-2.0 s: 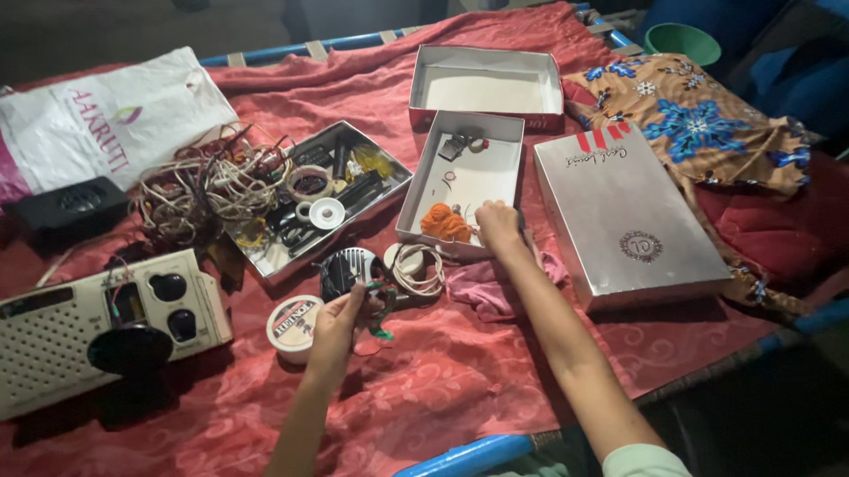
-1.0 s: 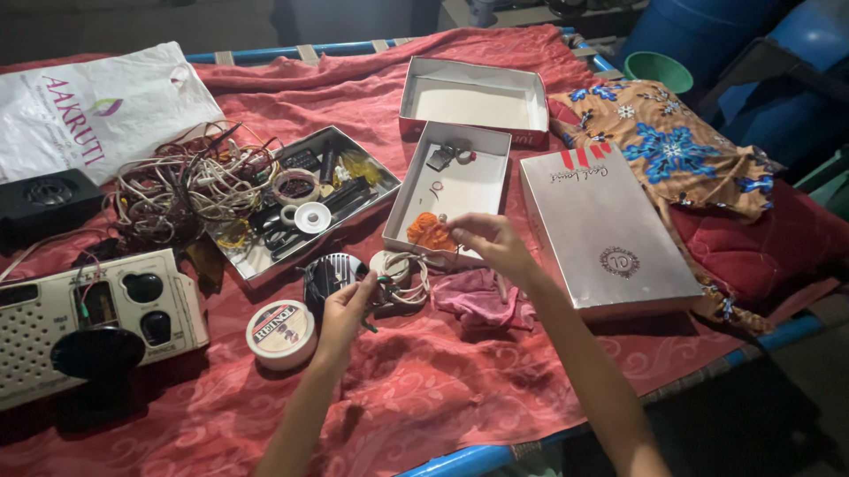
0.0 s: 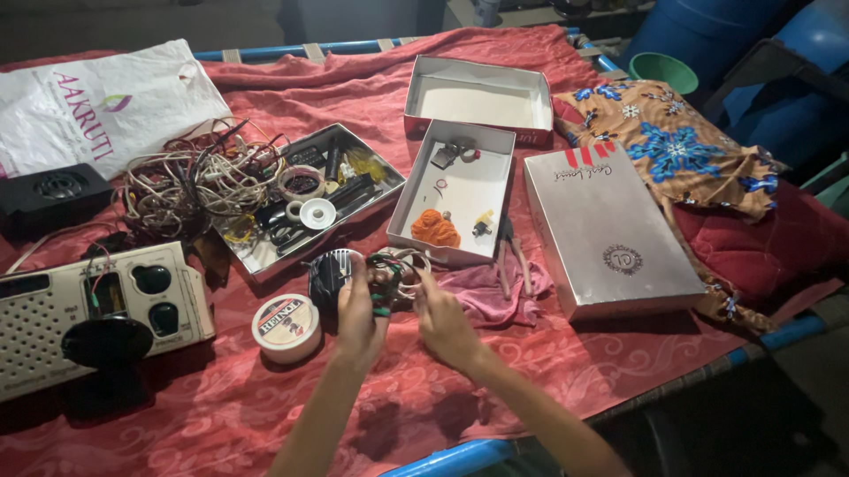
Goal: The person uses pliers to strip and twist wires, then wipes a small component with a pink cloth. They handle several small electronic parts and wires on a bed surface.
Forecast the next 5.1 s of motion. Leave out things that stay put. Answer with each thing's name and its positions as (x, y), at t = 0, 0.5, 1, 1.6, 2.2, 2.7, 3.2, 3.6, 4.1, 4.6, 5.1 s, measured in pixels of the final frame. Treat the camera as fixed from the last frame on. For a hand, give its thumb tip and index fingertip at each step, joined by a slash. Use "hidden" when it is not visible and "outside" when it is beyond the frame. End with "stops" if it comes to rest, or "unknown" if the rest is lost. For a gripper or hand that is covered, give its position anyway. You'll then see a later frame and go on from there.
bundle of thin red, black and green wires: (386, 280) (401, 274) (423, 300) (409, 249) (415, 220) (347, 214) (335, 222) (356, 236) (358, 235) (357, 241) (359, 234)
small looped red wire: (439, 187) (439, 187) (439, 187) (439, 187) (439, 187) (437, 186) (437, 187) (420, 202) (422, 213) (484, 207) (573, 235)
left hand: (352, 263)/(384, 274) (394, 270)/(414, 266) (403, 285)/(420, 309) (384, 224)/(403, 240) (406, 215)/(406, 225) (327, 216)/(342, 230) (313, 225)/(330, 237) (336, 234)/(352, 242) (338, 238)/(355, 240) (336, 238)/(352, 245) (336, 231)/(353, 241)
right hand: (416, 291)/(413, 271) (418, 346)/(421, 344) (425, 274)/(421, 270) (422, 270)/(413, 267) (476, 212)/(478, 216) (435, 189)/(438, 183) (433, 185)/(431, 190) (423, 189)/(414, 194) (425, 207)/(421, 211) (483, 193)/(480, 189) (571, 222)/(568, 213)

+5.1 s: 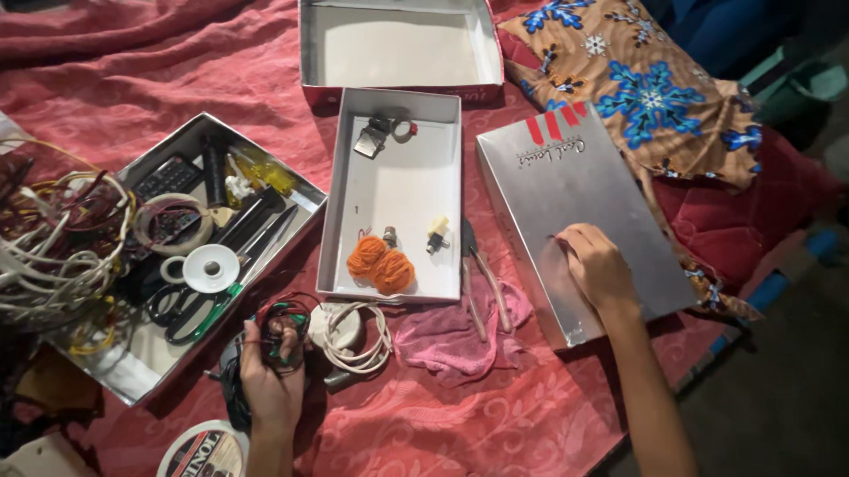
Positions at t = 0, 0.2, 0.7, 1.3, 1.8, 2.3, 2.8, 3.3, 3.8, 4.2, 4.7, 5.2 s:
bundle of thin red, black and green wires: (284, 329) (289, 328) (284, 330) (376, 444) (362, 463) (361, 452) stops
orange yarn bundle: (381, 265) (381, 265) (358, 265) (423, 314) (469, 289) (527, 322) (543, 333) stops
pink cloth: (458, 337) (458, 337) (458, 337) (458, 337) (458, 337) (458, 337) (444, 332) (531, 324) (486, 310) (581, 292) (662, 290) (509, 283)
slim metal nail clipper: hidden hidden hidden (370, 255) (370, 255) (370, 255) (387, 249) (404, 242) (458, 318) (463, 352) hidden hidden
left hand: (245, 323)/(275, 335) (250, 324)/(277, 332) (247, 329)/(279, 334) (363, 391)/(372, 449) (345, 433)/(312, 419) (368, 331)/(351, 323) (373, 242)/(374, 239) (389, 244)/(391, 254) (468, 312)/(472, 309) (457, 359)/(456, 350) (441, 239)/(446, 235) (442, 263)/(446, 222)
right hand: (567, 246)/(562, 235) (576, 246)/(566, 226) (356, 283)/(357, 245) (418, 324)/(422, 286) (461, 317)/(475, 286) (517, 308)/(543, 295) (456, 369)/(455, 339) (596, 308)/(573, 288) (488, 317)/(498, 307) (654, 249)/(651, 262) (760, 301)/(741, 290) (524, 235)/(517, 223)

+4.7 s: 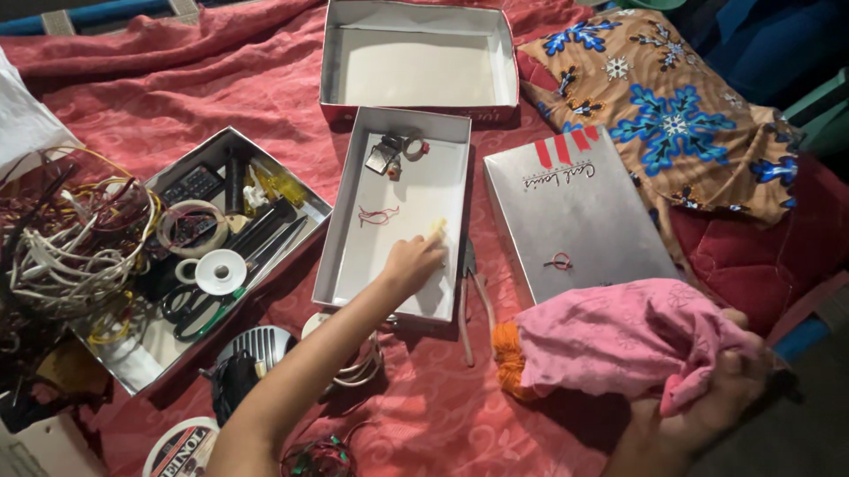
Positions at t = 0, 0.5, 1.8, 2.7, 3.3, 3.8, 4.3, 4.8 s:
pink cloth: (630, 338) (482, 316) (391, 301) (376, 325) (385, 331) (399, 336) (395, 335) (473, 307)
small black component: (421, 266) (410, 270) (357, 285) (351, 294) (348, 288) (345, 284) (335, 283) hidden
left hand: (430, 263)/(436, 259) (405, 289)/(417, 249) (356, 304)/(352, 276) (353, 311)/(358, 286) (344, 298)/(340, 264) (335, 296)/(342, 286) (320, 289)/(334, 286) (325, 357)/(317, 339)
right hand: (725, 362)/(710, 348) (498, 267)/(495, 254) (391, 261)/(387, 247) (357, 318)/(342, 289) (347, 299)/(346, 267) (349, 303)/(352, 289) (342, 300)/(343, 285) (522, 229)/(519, 230)

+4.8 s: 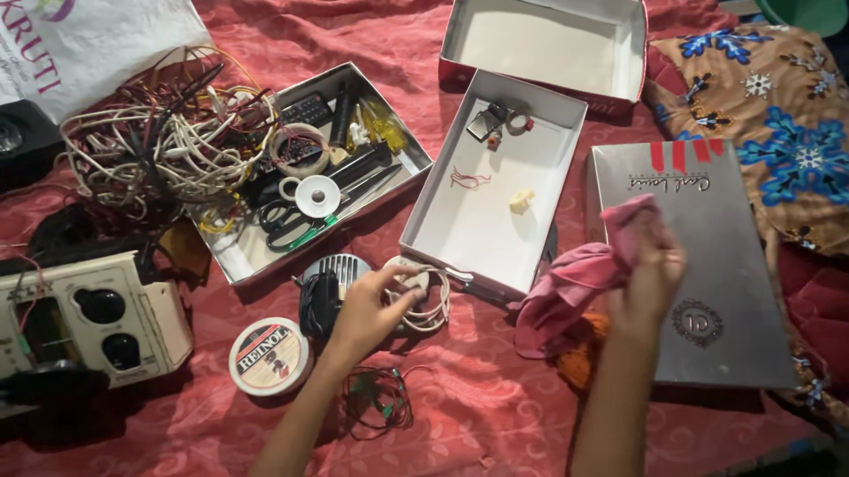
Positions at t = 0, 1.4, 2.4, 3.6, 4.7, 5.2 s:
pink cloth: (577, 281) (624, 283) (520, 256) (507, 267) (488, 282) (490, 286)
cylindrical metal connector with orange end: (495, 138) (537, 159) (474, 250) (464, 234) (443, 244) (439, 241)
left hand: (418, 294)/(412, 276) (522, 172)/(523, 159) (458, 248)/(473, 229) (457, 248)/(451, 222) (432, 239)/(439, 219) (435, 239)/(445, 218)
right hand: (643, 218)/(638, 219) (701, 235)/(710, 222) (535, 229)/(534, 207) (515, 228)/(515, 210) (505, 235)/(498, 219) (453, 268)/(450, 237)

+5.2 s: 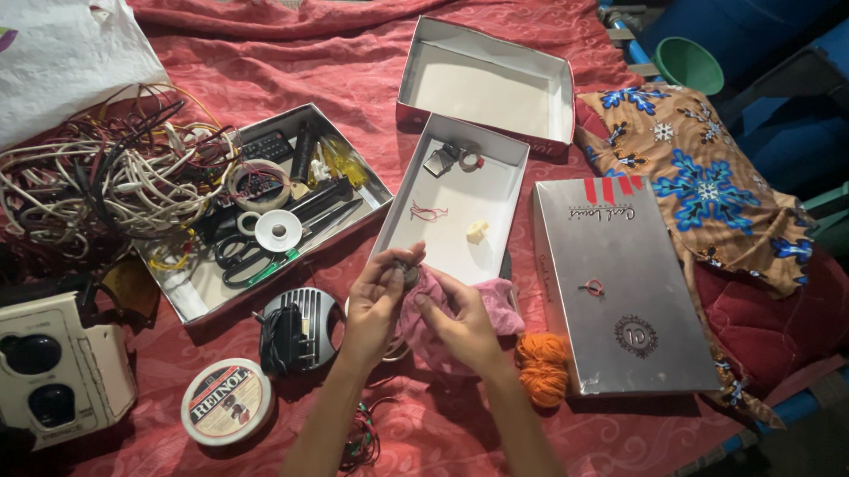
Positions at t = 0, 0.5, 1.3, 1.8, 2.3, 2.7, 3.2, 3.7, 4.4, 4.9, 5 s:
cylindrical metal connector with orange end: (406, 273) (403, 263) (414, 275) (422, 280) (424, 283) (432, 282) (424, 297) (426, 304) (416, 295) (451, 274) (449, 279)
left hand: (400, 272)/(408, 251) (400, 269)/(404, 239) (418, 288)/(406, 251) (421, 295)/(420, 261) (424, 293)/(410, 263) (425, 286)/(422, 268) (417, 288)/(414, 293) (417, 285)/(406, 298) (400, 277)/(393, 290) (402, 269)/(410, 261) (419, 285)/(420, 262)
right hand: (417, 299)/(413, 269) (427, 293)/(425, 277) (451, 294)/(444, 264) (454, 299)/(438, 270) (445, 286)/(439, 271) (431, 297)/(431, 274) (425, 308)/(424, 291) (423, 318)/(426, 290) (432, 301)/(432, 287) (477, 274)/(475, 269) (474, 276)/(470, 270)

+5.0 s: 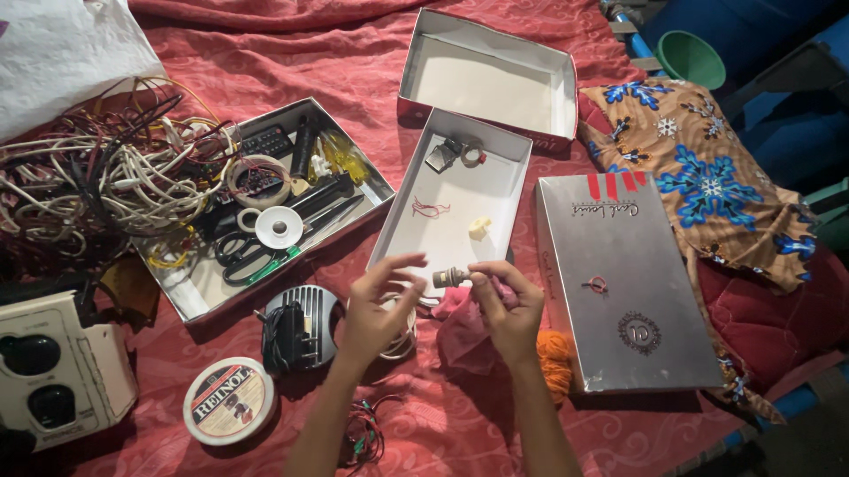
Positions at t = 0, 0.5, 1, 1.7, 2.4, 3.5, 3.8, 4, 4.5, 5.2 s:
pink cloth: (468, 322) (468, 322) (466, 325) (467, 318) (450, 310) (492, 304) (525, 305) (517, 313) (528, 312) (527, 334)
cylindrical metal connector with orange end: (450, 277) (441, 285) (436, 280) (463, 257) (398, 264) (389, 288) hidden hidden hidden hidden
flat silver and black metal part: (442, 155) (442, 155) (442, 155) (442, 155) (442, 155) (442, 155) (442, 155) (442, 155) (466, 140) (554, 212)
left hand: (419, 283)/(420, 259) (445, 303)/(443, 274) (436, 295)/(434, 270) (421, 277)/(418, 258) (407, 272)/(410, 253) (399, 296)/(399, 279) (407, 326)/(406, 308) (422, 324)/(419, 307) (462, 168)/(462, 148) (557, 223)/(547, 214)
right hand: (475, 274)/(471, 268) (469, 281)/(465, 273) (462, 279)/(458, 271) (485, 253)/(478, 248) (460, 285)/(452, 250) (536, 251)/(535, 230) (590, 256)/(596, 246) (577, 267)/(580, 257) (581, 269)/(579, 259) (500, 350)/(484, 344)

